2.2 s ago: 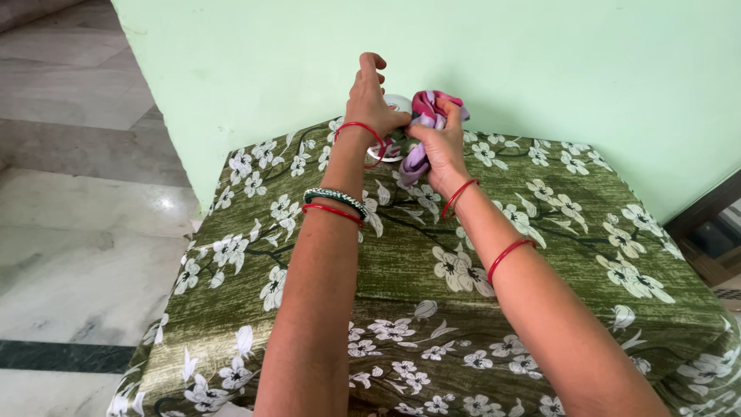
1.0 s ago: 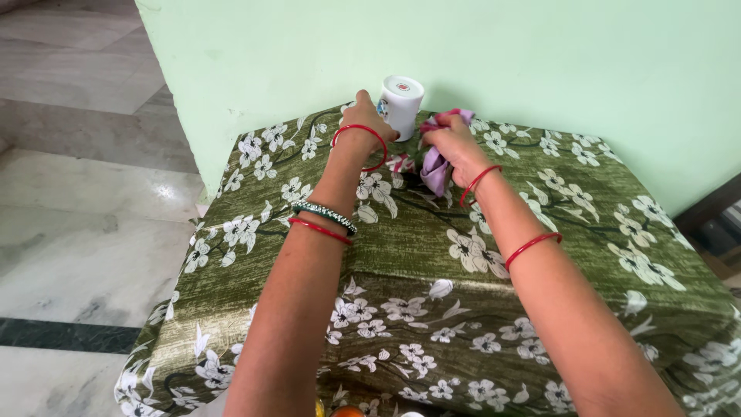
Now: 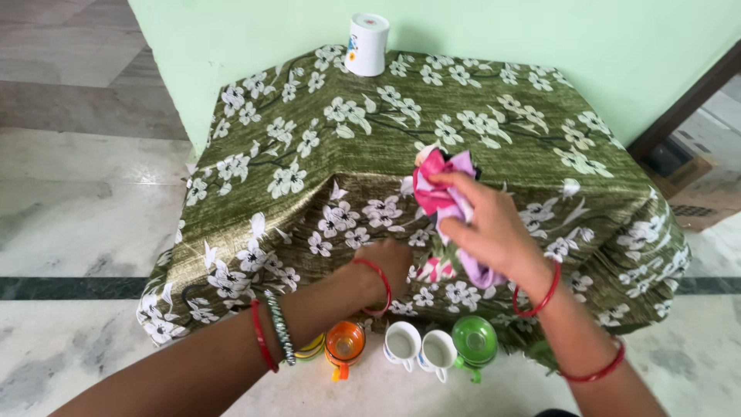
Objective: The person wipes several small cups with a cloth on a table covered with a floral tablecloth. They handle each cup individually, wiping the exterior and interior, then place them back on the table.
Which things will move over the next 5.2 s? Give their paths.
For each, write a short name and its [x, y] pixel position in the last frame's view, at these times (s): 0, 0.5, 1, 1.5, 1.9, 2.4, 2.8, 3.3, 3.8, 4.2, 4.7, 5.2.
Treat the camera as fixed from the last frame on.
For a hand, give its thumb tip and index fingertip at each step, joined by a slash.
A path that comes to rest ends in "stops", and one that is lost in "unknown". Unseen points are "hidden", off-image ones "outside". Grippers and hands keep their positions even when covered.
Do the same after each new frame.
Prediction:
pink and purple patterned cloth: [448, 206] [437, 296] [451, 303] [476, 256] [439, 215] [444, 201] [456, 203] [452, 196] [443, 195] [465, 211] [475, 203] [472, 197]
white mug with flower print: [402, 343] [402, 336] [407, 329] [419, 258] [413, 214] [415, 206] [424, 207] [421, 202] [416, 206] [436, 202] [443, 206] [440, 212]
left hand: [402, 285]/[398, 268] [402, 355]/[404, 345] [402, 335]/[410, 324] [393, 225]/[399, 232] [401, 156]/[405, 195] [400, 149]/[402, 192] [405, 155]/[405, 194] [412, 151]/[408, 190] [408, 150]/[405, 191] [420, 153]/[423, 180] [445, 198]/[458, 182] [448, 160]/[431, 205]
right hand: [443, 223]/[432, 179] [435, 311]/[450, 253] [456, 317]/[461, 287] [476, 279]/[494, 249] [440, 229]/[448, 208] [435, 214]/[451, 189] [460, 197]/[469, 174] [448, 205]/[462, 184] [439, 210]/[454, 186] [471, 191]/[459, 176] [482, 190]/[487, 170] [469, 201]/[487, 177]

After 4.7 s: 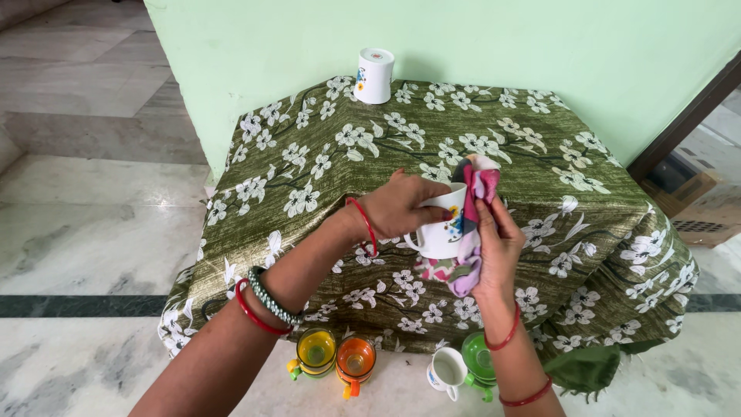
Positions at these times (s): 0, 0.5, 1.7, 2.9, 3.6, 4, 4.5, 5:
left hand: [444, 215]/[456, 200] [443, 179]/[430, 221] [443, 180]/[436, 207] [456, 213]/[468, 192] [426, 167]/[438, 208] [429, 169]/[425, 214] [414, 172]/[418, 219] [459, 180]/[449, 192]
right hand: [479, 207]/[484, 188] [466, 217]/[482, 195] [474, 211]/[481, 189] [488, 208]/[499, 187] [481, 215]/[485, 194] [459, 224]/[471, 201] [468, 219]/[476, 195] [477, 206]/[480, 183]

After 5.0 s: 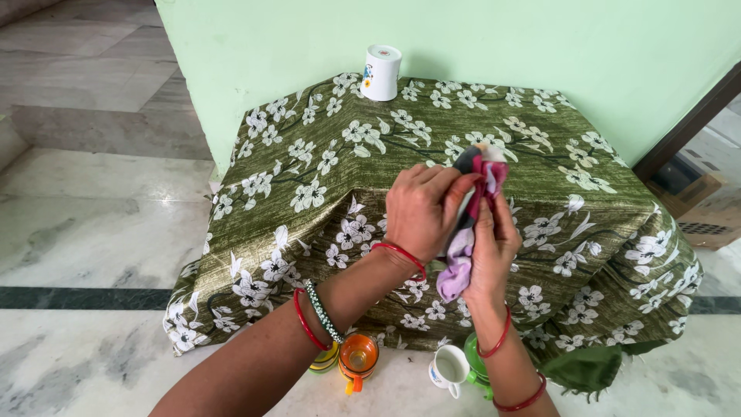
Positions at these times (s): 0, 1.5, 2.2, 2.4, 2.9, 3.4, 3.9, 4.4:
pink and purple patterned cloth: [472, 214] [480, 204] [465, 232] [474, 227] [473, 221] [468, 228] [466, 211] [465, 218]
white mug with flower print: hidden [440, 218] [432, 219] [445, 217] [438, 205] [434, 212] [415, 209] [417, 219]
left hand: [469, 176]/[458, 188] [433, 161]/[425, 204] [417, 150]/[420, 192] [449, 161]/[430, 169] [457, 184]/[443, 184] [457, 207]/[430, 189] [428, 188]/[419, 180] [433, 209]/[428, 194]
right hand: [485, 203]/[489, 180] [481, 204]/[490, 187] [472, 197]/[462, 192] [488, 198]/[484, 199] [477, 201]/[491, 189] [469, 221]/[475, 209] [460, 213]/[484, 199] [464, 206]/[468, 193]

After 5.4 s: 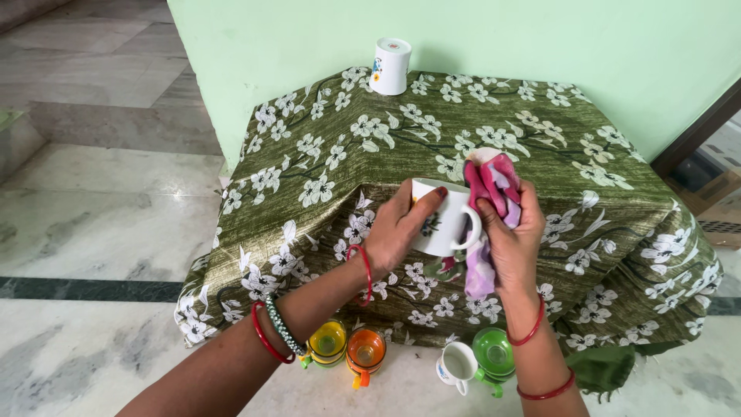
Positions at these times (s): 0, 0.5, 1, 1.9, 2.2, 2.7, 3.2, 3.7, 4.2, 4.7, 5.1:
pink and purple patterned cloth: [489, 208] [471, 212] [472, 211] [469, 210] [462, 213] [479, 211] [456, 229] [460, 256] [457, 261] [466, 270] [468, 256]
white mug with flower print: [440, 219] [424, 210] [431, 206] [427, 212] [425, 203] [444, 207] [441, 194] [464, 196] [445, 202] [467, 199] [472, 183]
left hand: [439, 193]/[432, 195] [432, 176]/[416, 185] [439, 176]/[417, 189] [425, 175]/[423, 181] [419, 164]/[424, 169] [460, 234]/[440, 160] [453, 218]/[448, 155] [452, 219]/[481, 155] [430, 163]/[431, 177] [471, 189]/[442, 170] [461, 181]/[426, 165]
right hand: [478, 200]/[492, 186] [453, 210]/[473, 190] [458, 200]/[480, 190] [465, 197]/[473, 188] [469, 201]/[463, 190] [482, 199]/[499, 177] [457, 218]/[464, 199] [449, 216]/[457, 207] [451, 229]/[464, 218] [493, 210]/[476, 203] [482, 204]/[484, 205]

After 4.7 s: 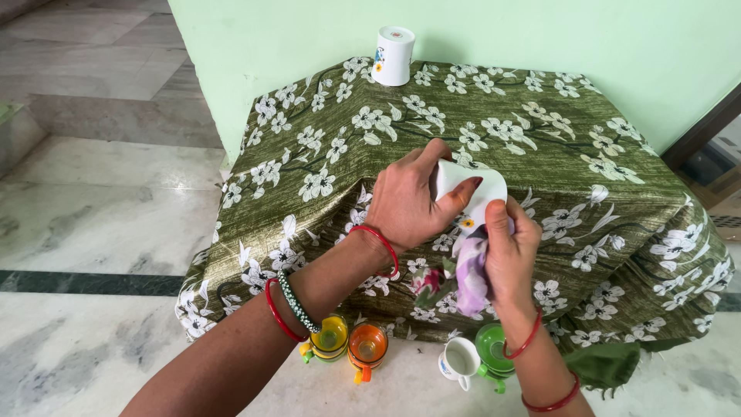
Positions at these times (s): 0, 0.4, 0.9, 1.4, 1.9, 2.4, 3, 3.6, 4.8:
pink and purple patterned cloth: [469, 266] [472, 252] [457, 257] [473, 267] [468, 259] [460, 267] [460, 282] [470, 283] [503, 182]
white mug with flower print: [471, 195] [476, 178] [457, 192] [470, 197] [470, 191] [444, 207] [466, 203] [469, 211] [451, 155]
left hand: [476, 183]/[446, 165] [465, 176]/[429, 159] [440, 148]/[433, 184] [469, 180]/[437, 167] [454, 174]/[440, 176] [436, 150]/[434, 207] [448, 164]/[446, 183] [466, 190]/[452, 173] [464, 189]/[449, 126]
right hand: [497, 205]/[480, 198] [487, 200]/[489, 200] [471, 220]/[476, 213] [501, 208]/[482, 197] [465, 218]/[477, 204] [431, 251]/[459, 222] [457, 233]/[462, 213] [490, 226]/[468, 220] [512, 170]/[527, 161]

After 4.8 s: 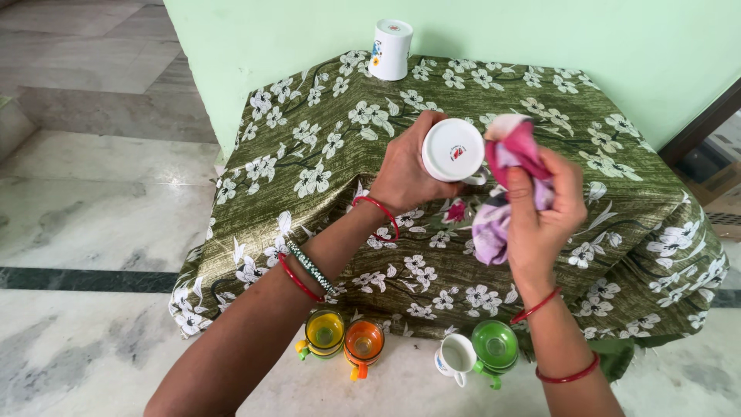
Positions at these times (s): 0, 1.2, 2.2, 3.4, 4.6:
pink and purple patterned cloth: [505, 180] [469, 183] [470, 178] [466, 178] [478, 162]
white mug with flower print: [453, 152] [439, 152] stops
left hand: [465, 186]/[451, 123] [463, 189]/[449, 132] [462, 179]/[450, 129] [461, 183]/[448, 130] [456, 146]/[441, 119]
right hand: [514, 167]/[529, 158] [446, 174]/[442, 159] [448, 163]/[446, 147] [445, 169]/[441, 150] [460, 122]/[460, 107]

